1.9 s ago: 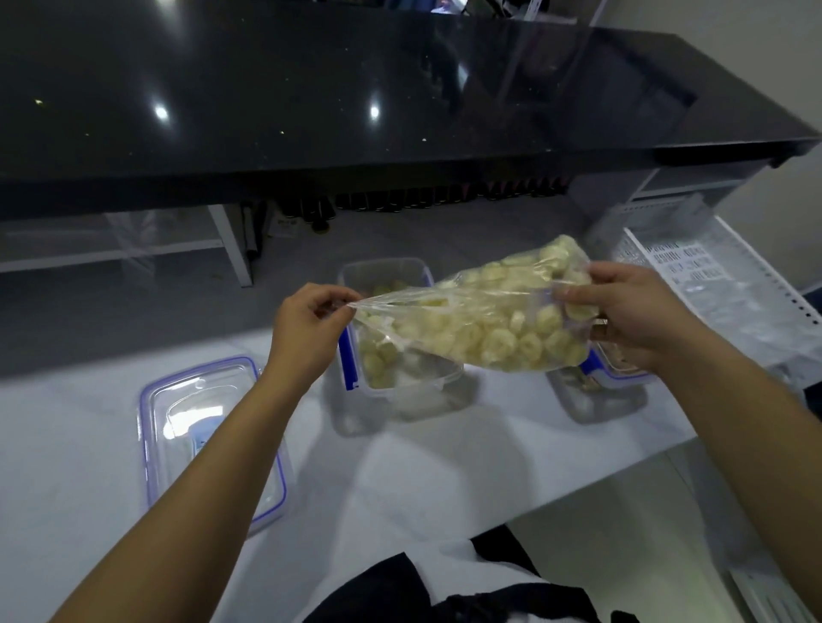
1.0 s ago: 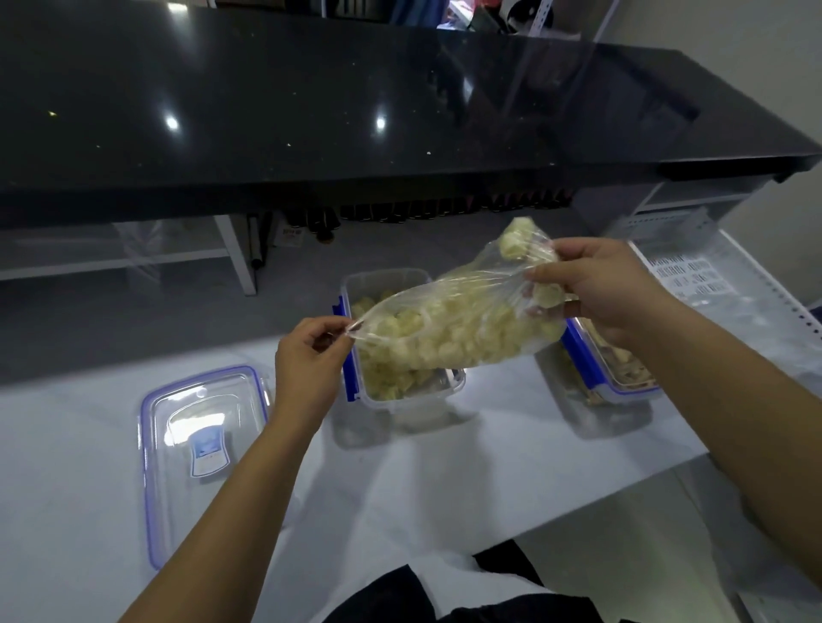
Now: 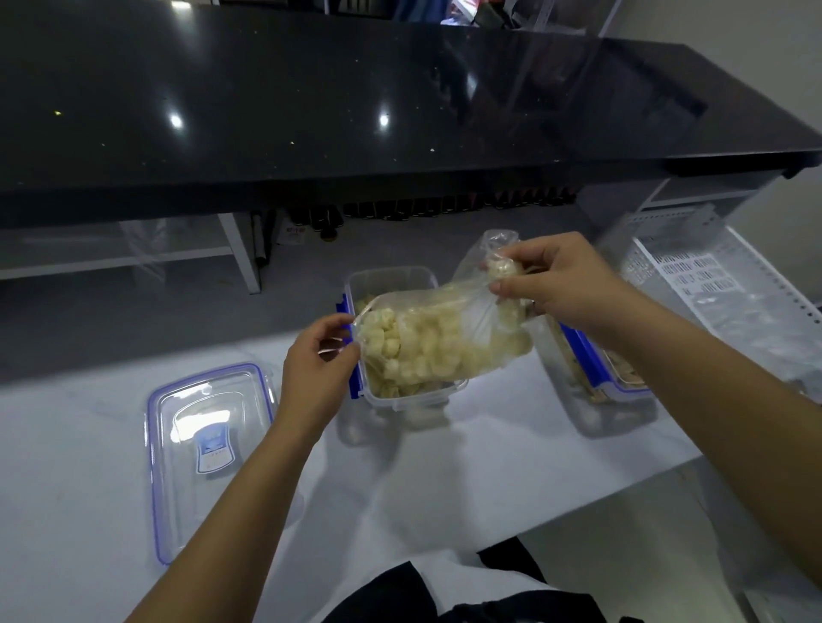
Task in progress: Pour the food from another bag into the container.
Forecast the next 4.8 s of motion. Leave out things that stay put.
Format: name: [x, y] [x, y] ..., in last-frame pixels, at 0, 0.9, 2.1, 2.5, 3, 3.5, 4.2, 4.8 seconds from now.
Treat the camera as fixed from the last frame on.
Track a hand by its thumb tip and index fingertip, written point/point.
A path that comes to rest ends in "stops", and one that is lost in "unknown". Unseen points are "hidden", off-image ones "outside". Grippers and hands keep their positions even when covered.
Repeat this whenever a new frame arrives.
clear plastic food bag: [450, 321] [434, 316] [445, 296] [448, 291] [448, 291] [478, 324] [475, 305] [476, 281]
clear container for round pale food pieces: [405, 343] [405, 343] [405, 343] [405, 347] [443, 426] [437, 403] stops
left hand: [357, 340]/[355, 318] [423, 230]/[424, 234] [372, 226]/[394, 231] [361, 261]/[357, 264] [403, 410]/[380, 351] [427, 282]/[445, 297] [428, 283]/[439, 283] [419, 266]/[429, 262]
right hand: [490, 287]/[482, 266] [487, 326]/[483, 314] [523, 334]/[517, 328] [515, 350]/[476, 364] [526, 387]/[528, 354] [553, 351]/[545, 345] [537, 343]/[523, 341] [543, 326]/[528, 324]

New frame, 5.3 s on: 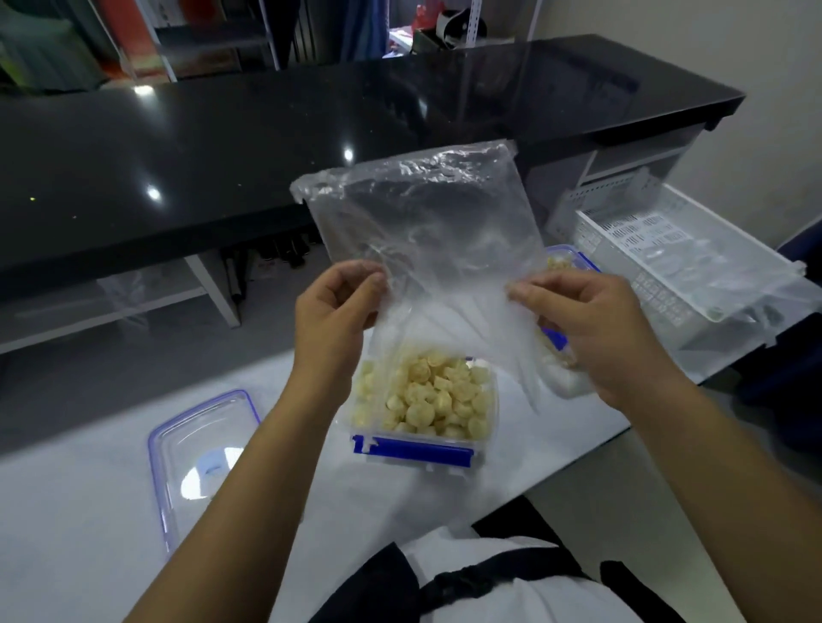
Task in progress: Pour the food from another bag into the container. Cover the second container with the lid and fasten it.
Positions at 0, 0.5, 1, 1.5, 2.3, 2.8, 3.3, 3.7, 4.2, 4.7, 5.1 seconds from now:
clear plastic food bag: [434, 251] [644, 281] [777, 259] [717, 289] [688, 278] [688, 278] [688, 278] hidden hidden hidden hidden
clear lid with blue rim: [212, 475] [212, 475] [212, 475] [212, 475] [212, 475] [212, 475] [212, 475] [225, 471] [225, 444] [436, 343] [482, 326]
left hand: [380, 280]/[385, 273] [572, 296]/[573, 241] [797, 215]/[795, 193] [724, 294]/[681, 267] [649, 252]/[640, 232] [397, 327]/[395, 305] [395, 374]/[393, 339] [291, 456]/[187, 452] [304, 451]/[184, 437] [500, 372]/[381, 314] [486, 340]/[451, 314]
right hand: [512, 288]/[509, 286] [729, 272]/[722, 279] outside [707, 267]/[691, 249] [715, 217]/[697, 205] [568, 344]/[568, 292] [484, 387]/[476, 340] [434, 403]/[428, 341] [438, 364]/[425, 312] [478, 305]/[459, 291] [514, 334]/[476, 268]

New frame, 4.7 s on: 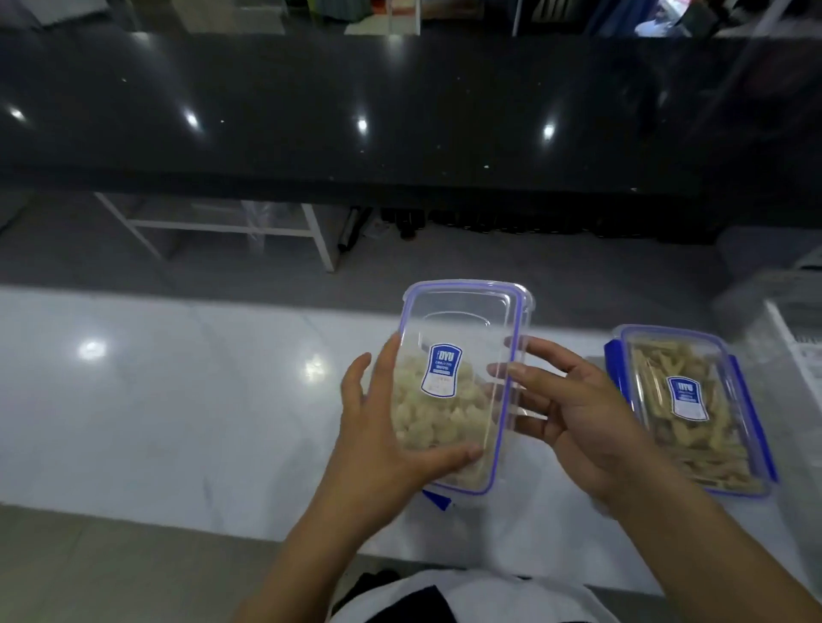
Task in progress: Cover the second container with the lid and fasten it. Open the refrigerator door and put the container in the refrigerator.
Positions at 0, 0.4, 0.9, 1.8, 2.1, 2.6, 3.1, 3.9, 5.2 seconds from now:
clear container for round pale food pieces: [439, 417] [439, 417] [439, 417] [433, 419] [432, 425] [430, 425] [432, 427] [431, 431] [497, 531]
clear lid with blue rim: [456, 382] [514, 391] [534, 386] [513, 386] [452, 422] [443, 407] [441, 412] [431, 418] [502, 528]
left hand: [480, 456]/[401, 331] [487, 413]/[475, 364] [388, 388]/[380, 346] [362, 408]/[362, 381] [366, 402]/[364, 379] [367, 403]/[369, 380] [367, 432]/[353, 402] [386, 414]/[370, 375] [426, 550]/[453, 484]
right hand: [506, 370]/[498, 344] [514, 427]/[530, 328] [488, 462]/[539, 347] [464, 461]/[504, 356] [439, 524]/[448, 401] [432, 496]/[437, 384] [424, 494]/[428, 395] [469, 420]/[495, 357] outside/[554, 617]

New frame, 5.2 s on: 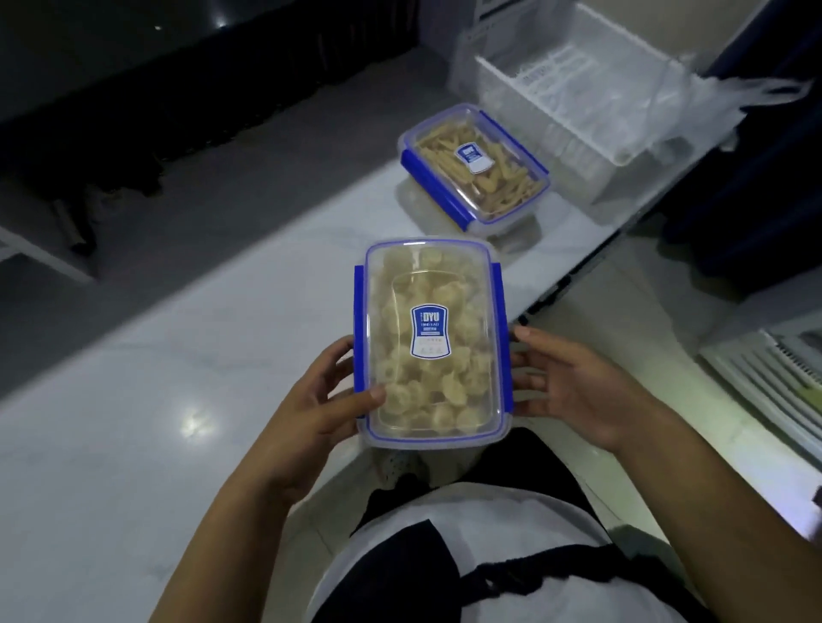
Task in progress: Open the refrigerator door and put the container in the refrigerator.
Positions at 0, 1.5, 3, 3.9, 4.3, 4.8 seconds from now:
clear container for round pale food pieces: [432, 347] outside outside outside outside outside
clear lid with blue rim: [432, 337] outside outside outside outside outside
left hand: [391, 391]/[374, 336] outside outside outside outside outside
right hand: [521, 340]/[498, 348] outside outside outside outside outside

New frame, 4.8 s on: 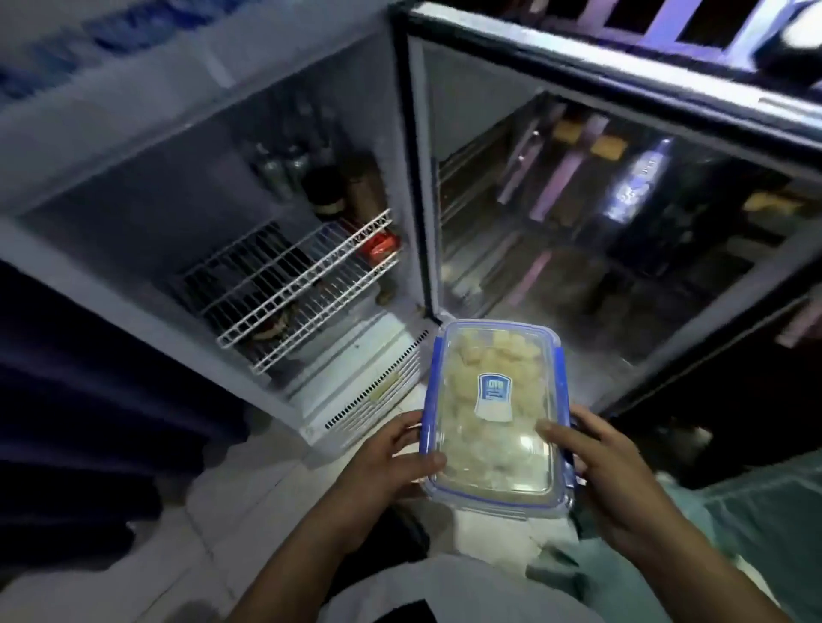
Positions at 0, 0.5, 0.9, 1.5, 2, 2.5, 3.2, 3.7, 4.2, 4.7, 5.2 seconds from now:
clear container for round pale food pieces: [496, 419] [297, 307] [301, 266] [289, 231] stops
clear lid with blue rim: [495, 406] [288, 294] [292, 256] [280, 220] stops
left hand: [450, 461]/[448, 421] [262, 342]/[266, 329] [281, 284]/[281, 286] [306, 251]/[287, 231] [322, 288]/[283, 247] [324, 305]/[280, 280] outside unknown
right hand: [544, 436]/[541, 401] [309, 315]/[311, 277] [323, 282]/[309, 252] [329, 249]/[312, 228] [340, 264]/[320, 229] [338, 289]/[318, 258] outside outside unknown

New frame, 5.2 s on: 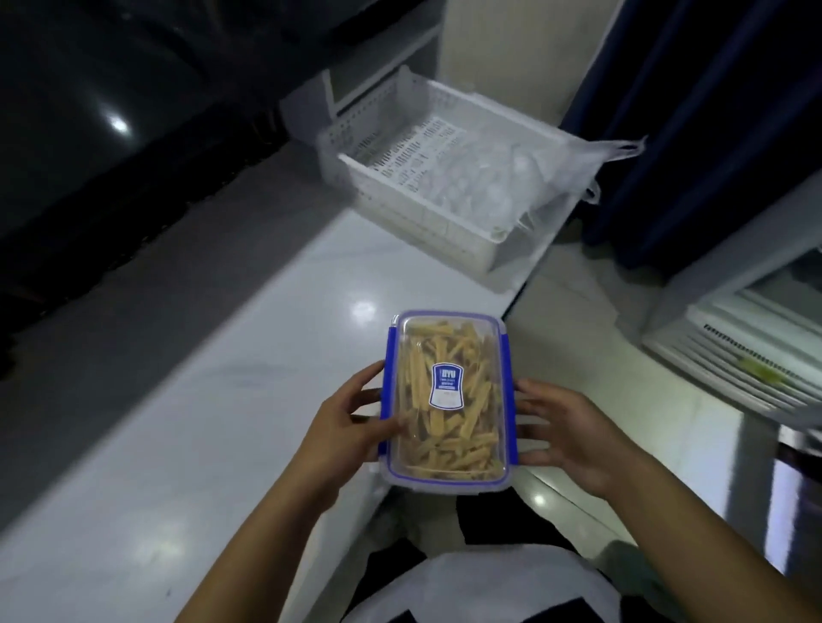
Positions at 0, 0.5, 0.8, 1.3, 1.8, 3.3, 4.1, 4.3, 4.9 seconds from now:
lidded container of yellow food sticks: [447, 399] [741, 381] outside outside outside outside stops
left hand: [408, 412]/[393, 360] [713, 373]/[697, 315] outside outside outside outside outside outside outside
right hand: [518, 385]/[498, 399] outside/[801, 394] outside outside outside outside outside outside outside

